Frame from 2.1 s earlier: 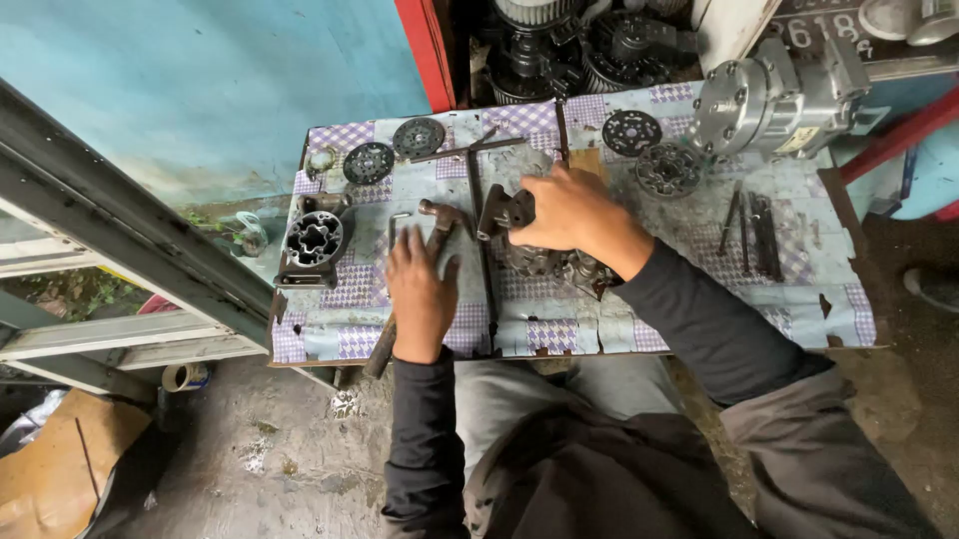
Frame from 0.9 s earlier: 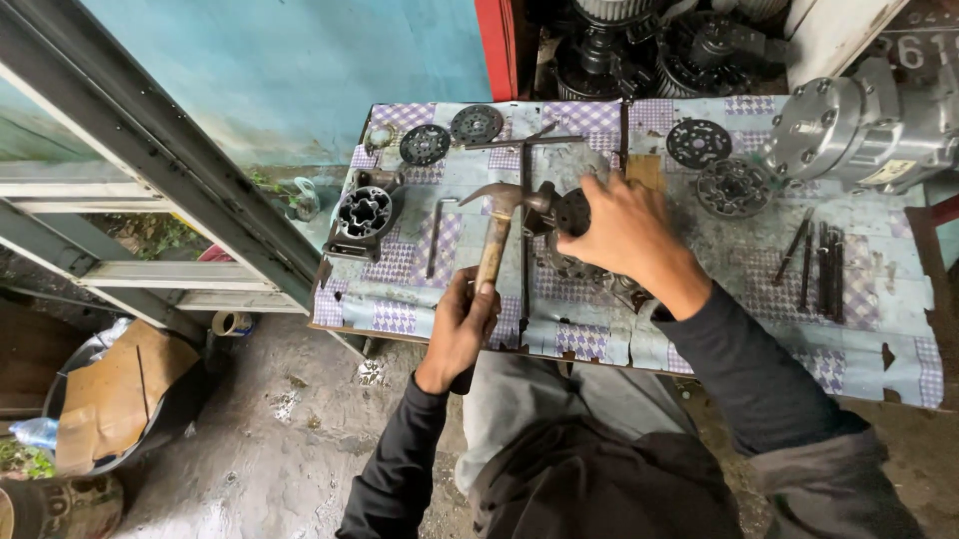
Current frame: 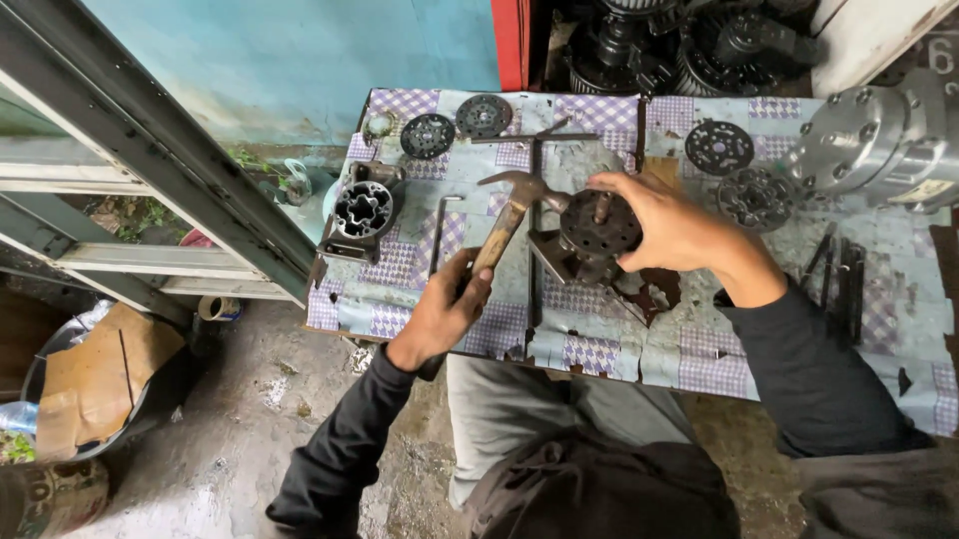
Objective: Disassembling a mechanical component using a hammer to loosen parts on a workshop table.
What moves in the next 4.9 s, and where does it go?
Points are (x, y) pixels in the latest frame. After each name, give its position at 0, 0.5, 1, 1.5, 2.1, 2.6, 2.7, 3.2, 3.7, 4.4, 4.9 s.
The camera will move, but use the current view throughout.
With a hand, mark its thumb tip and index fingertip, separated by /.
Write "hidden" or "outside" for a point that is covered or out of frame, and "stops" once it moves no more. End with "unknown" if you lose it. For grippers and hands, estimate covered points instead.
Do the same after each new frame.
claw hammer with wooden handle: (487, 260) (493, 254) (497, 258) (485, 242) (504, 256) (504, 251) (502, 250) (500, 256) (503, 252) (497, 269) (505, 261)
grimy compressor body with shaft: (598, 240) (604, 258) (609, 253) (609, 251) (607, 252) (607, 249) (608, 249) (608, 251) (607, 250) (620, 224) (619, 225)
left hand: (484, 272)/(496, 258) (492, 256)/(505, 260) (497, 262)/(509, 265) (489, 248)/(504, 249) (507, 270)/(517, 264) (507, 262)/(515, 257) (506, 262)/(516, 257) (506, 261)/(517, 261) (508, 261)/(517, 258) (504, 277)/(512, 267) (517, 266)/(518, 252)
right hand: (625, 262)/(598, 178) (621, 298)/(589, 185) (586, 297)/(639, 204) (589, 292)/(638, 212) (591, 290)/(638, 215) (590, 293)/(638, 219) (587, 290)/(636, 217) (590, 294)/(635, 217) (585, 289)/(630, 205) (619, 273)/(618, 158) (616, 267)/(657, 170)

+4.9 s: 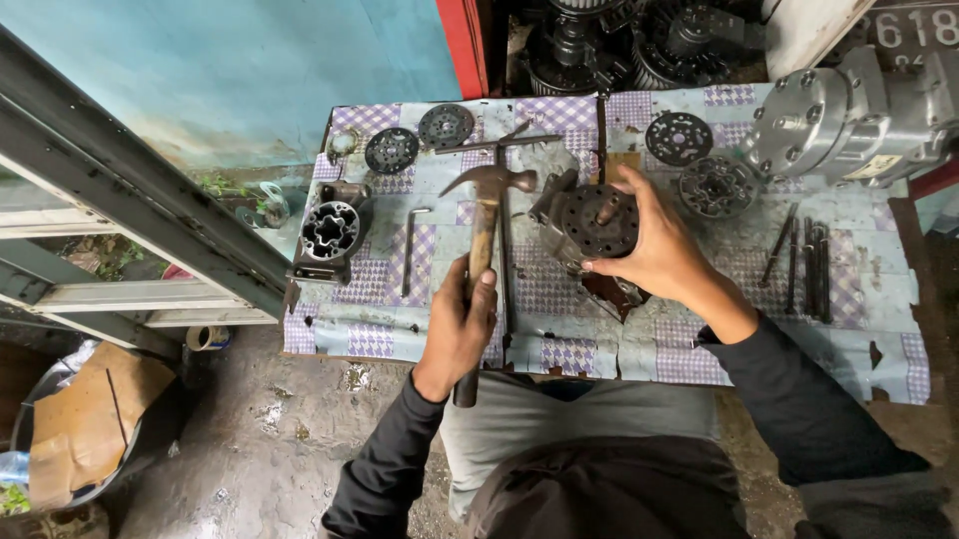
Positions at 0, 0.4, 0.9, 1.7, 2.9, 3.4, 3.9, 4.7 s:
claw hammer with wooden handle: (478, 274) (490, 289) (489, 320) (517, 333) (519, 336) (540, 336) (545, 339) (567, 344)
grimy compressor body with shaft: (590, 226) (593, 226) (584, 223) (593, 221) (595, 232) (626, 236) (619, 243) (619, 251)
left hand: (491, 278)/(491, 262) (505, 295)/(501, 271) (502, 325)/(497, 303) (527, 332)/(526, 312) (528, 342)/(531, 322) (548, 357)/(546, 319) (554, 357)/(547, 320) (570, 357)/(568, 323)
right hand: (591, 267)/(622, 168) (589, 266)/(624, 172) (575, 263)/(626, 179) (565, 260)/(627, 188) (583, 270)/(631, 208) (607, 286)/(661, 222) (613, 288)/(661, 223) (604, 287)/(655, 223)

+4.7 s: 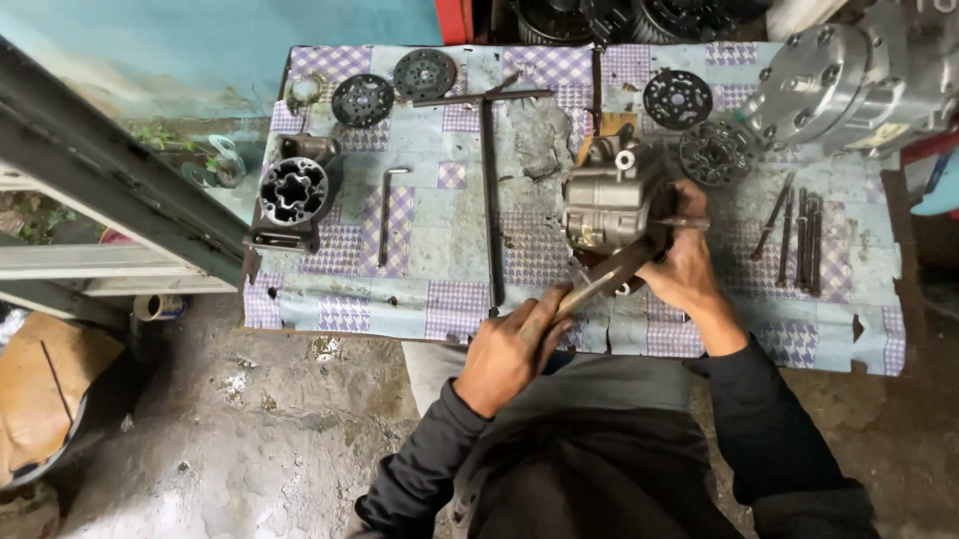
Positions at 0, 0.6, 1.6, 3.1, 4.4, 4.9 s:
claw hammer with wooden handle: (563, 307) (558, 284) (516, 225) (437, 253) (491, 243) (506, 217)
grimy compressor body with shaft: (617, 210) (616, 205) (606, 210) (590, 184) (563, 160) (574, 158)
left hand: (566, 321)/(566, 285) (556, 295)/(559, 263) (523, 250)/(521, 226) (442, 275)/(441, 252) (507, 265)/(480, 225) (517, 239)/(493, 199)
right hand: (600, 247)/(657, 180) (612, 245)/(653, 169) (601, 259)/(651, 172) (623, 247)/(618, 115) (564, 159)/(580, 112) (571, 141)/(591, 138)

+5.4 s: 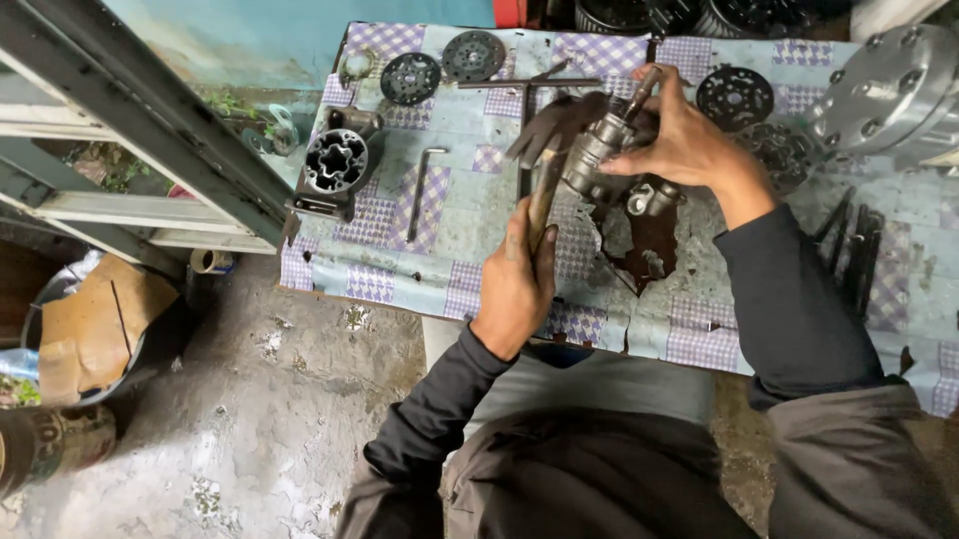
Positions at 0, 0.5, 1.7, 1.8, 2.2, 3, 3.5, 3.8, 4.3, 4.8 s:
claw hammer with wooden handle: (538, 213) (571, 211) (539, 183) (546, 190) (568, 201) (562, 201) (553, 215) (547, 253) (535, 284) (572, 287)
grimy compressor body with shaft: (614, 154) (617, 151) (606, 145) (603, 145) (602, 155) (603, 153) (615, 160) (618, 167) (647, 166) (647, 208)
left hand: (550, 238)/(525, 195) (570, 236)/(558, 193) (557, 205)/(528, 167) (562, 211)/(542, 185) (583, 224)/(555, 192) (577, 226)/(552, 191) (569, 233)/(547, 201) (568, 273)/(548, 233) (572, 296)/(539, 246) (591, 306)/(576, 262)
right hand: (613, 177)/(637, 71) (619, 172)/(644, 80) (588, 156)/(652, 96) (582, 151)/(683, 78) (584, 158)/(648, 101) (592, 155)/(654, 93) (577, 162)/(641, 105) (603, 181)/(684, 112) (629, 187)/(740, 94) (629, 202)/(721, 137)

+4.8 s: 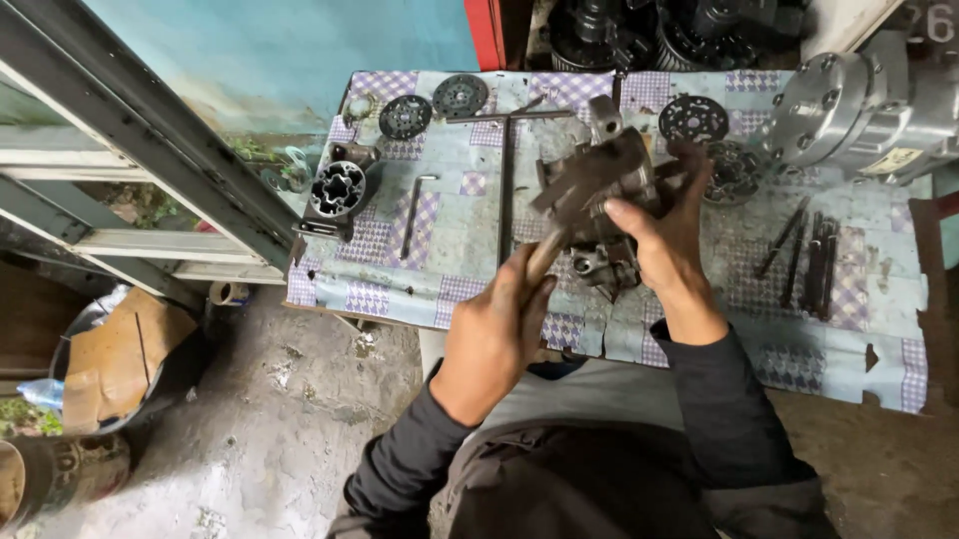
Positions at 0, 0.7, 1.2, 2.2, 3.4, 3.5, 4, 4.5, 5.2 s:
claw hammer with wooden handle: (536, 266) (503, 272) (526, 270) (541, 260) (447, 244) (437, 241) (434, 230) stops
grimy compressor body with shaft: (607, 202) (608, 205) (614, 202) (628, 208) (630, 211) (621, 210) (591, 217) (584, 222) (602, 222)
left hand: (555, 284)/(537, 243) (520, 297)/(505, 262) (534, 295)/(525, 267) (555, 278)/(535, 253) (463, 253)/(453, 260) (455, 247)/(438, 256) (448, 236)/(427, 229) (507, 248)/(491, 202) (572, 256)/(559, 188)
right hand: (589, 196)/(667, 138) (596, 215)/(681, 148) (586, 212)/(682, 138) (613, 219)/(699, 153) (599, 247)/(677, 150) (597, 247)/(665, 156) (587, 257)/(609, 158) (579, 263)/(601, 179) (623, 260)/(624, 171)

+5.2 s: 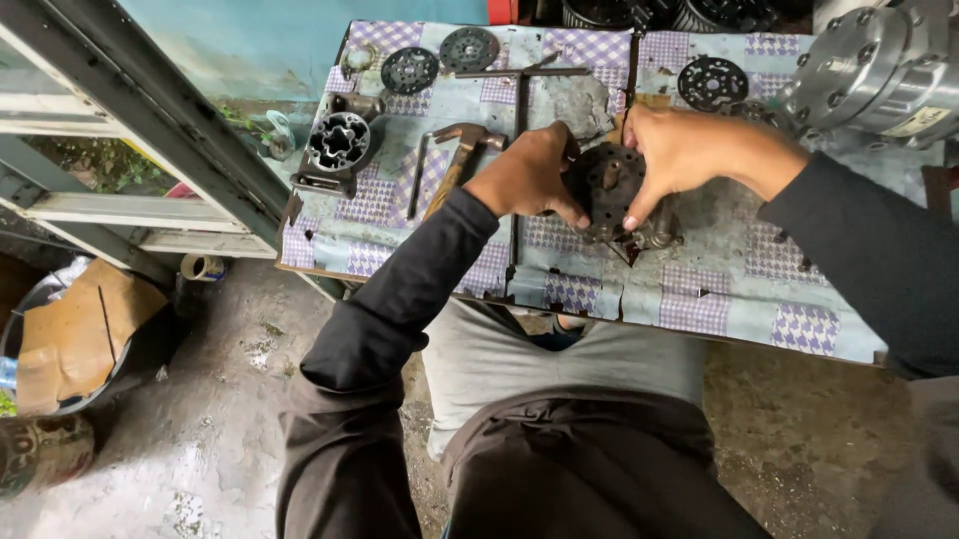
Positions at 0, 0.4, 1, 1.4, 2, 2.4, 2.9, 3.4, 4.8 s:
claw hammer with wooden handle: (444, 195) (444, 195) (444, 195) (444, 195) (444, 195) (444, 195) (444, 195) (438, 199) (560, 293)
grimy compressor body with shaft: (613, 195) (611, 188) (611, 189) (606, 175) (615, 172) (633, 175) (632, 176) (635, 180) (648, 169)
left hand: (581, 229)/(570, 159) (578, 227)/(566, 156) (576, 230)/(568, 162) (563, 184)/(564, 122) (580, 185)/(576, 136) (581, 173)/(586, 149) (495, 185)/(474, 139) (454, 200)/(437, 200) (571, 279)/(571, 261)
right hand: (634, 233)/(637, 144) (638, 226)/(640, 139) (638, 237)/(620, 142) (607, 209)/(606, 120) (638, 199)/(650, 119) (645, 205)/(627, 115) (640, 211)/(617, 117) (634, 219)/(620, 133) (646, 203)/(649, 122)

